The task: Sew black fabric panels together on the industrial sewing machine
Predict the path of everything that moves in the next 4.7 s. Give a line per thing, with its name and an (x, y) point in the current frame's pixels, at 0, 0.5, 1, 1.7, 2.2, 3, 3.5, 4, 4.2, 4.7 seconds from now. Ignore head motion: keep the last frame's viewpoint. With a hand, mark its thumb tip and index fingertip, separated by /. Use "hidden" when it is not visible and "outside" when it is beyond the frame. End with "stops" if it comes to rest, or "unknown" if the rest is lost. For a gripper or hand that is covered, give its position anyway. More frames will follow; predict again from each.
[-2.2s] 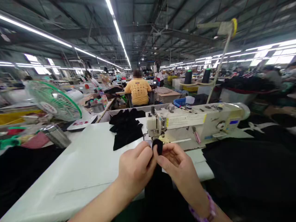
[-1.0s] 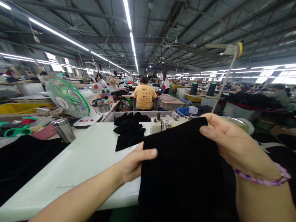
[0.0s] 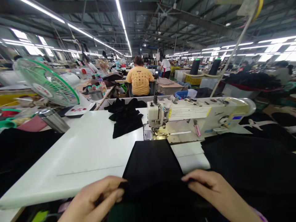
black fabric panel: (153, 176) (151, 170) (150, 168) (150, 167) (150, 161) (133, 158) (135, 163) (138, 157) (139, 155) (138, 137)
left hand: (124, 189)/(120, 190) (134, 149)/(136, 149) (134, 148)/(132, 144) (129, 142)/(127, 142) (129, 140)/(124, 142) (130, 127)/(118, 129) (148, 137)/(146, 136) (151, 132)/(150, 130) (152, 137)/(151, 135) (153, 155)/(159, 156)
right hand: (185, 181)/(181, 183) (165, 148)/(166, 150) (170, 148)/(172, 145) (175, 145)/(177, 141) (176, 142)/(177, 139) (164, 166)/(166, 163) (163, 177)/(155, 176) (164, 169)/(158, 170) (164, 171)/(157, 170) (160, 153)/(155, 154)

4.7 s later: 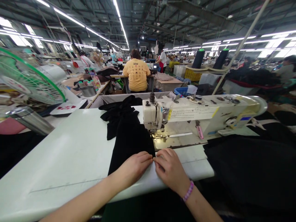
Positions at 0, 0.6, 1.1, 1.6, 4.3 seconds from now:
black fabric panel: (132, 143) (130, 127) (118, 126) (114, 142) hidden
left hand: (149, 165)/(156, 166) (147, 140)/(151, 142) (131, 135)/(132, 130) (91, 145)/(88, 142) (75, 117)/(75, 106)
right hand: (158, 162)/(153, 162) (154, 149)/(151, 144) (155, 160)/(153, 156) (158, 163)/(155, 162) unknown

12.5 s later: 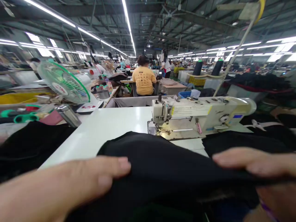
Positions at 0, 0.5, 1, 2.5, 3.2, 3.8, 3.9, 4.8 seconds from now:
black fabric panel: hidden (154, 152) (154, 146) (154, 148) (153, 150) (142, 139) (141, 145) (144, 147)

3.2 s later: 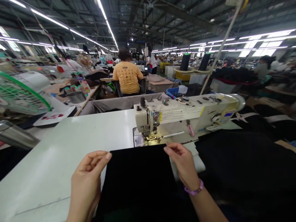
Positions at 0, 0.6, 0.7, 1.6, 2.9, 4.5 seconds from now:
black fabric panel: (138, 182) (118, 170) (119, 179) (128, 172) (126, 138) (120, 140)
left hand: (111, 156)/(103, 155) (113, 138)/(106, 137) (126, 137)/(122, 135) (142, 138)/(141, 136) (143, 150)/(146, 151) (157, 176)/(151, 157)
right hand: (165, 148)/(166, 148) (157, 176)/(159, 169) (153, 189)/(155, 185) (159, 183)/(152, 186) (215, 165)/(216, 169) (153, 195)/(154, 167)

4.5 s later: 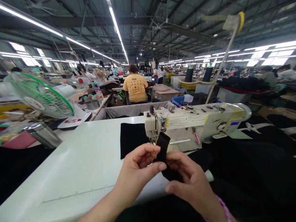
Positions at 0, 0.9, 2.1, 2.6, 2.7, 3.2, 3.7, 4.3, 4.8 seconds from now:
black fabric panel: (166, 162) hidden (158, 206) (154, 84) outside (150, 193) (149, 180) (149, 182) (148, 183)

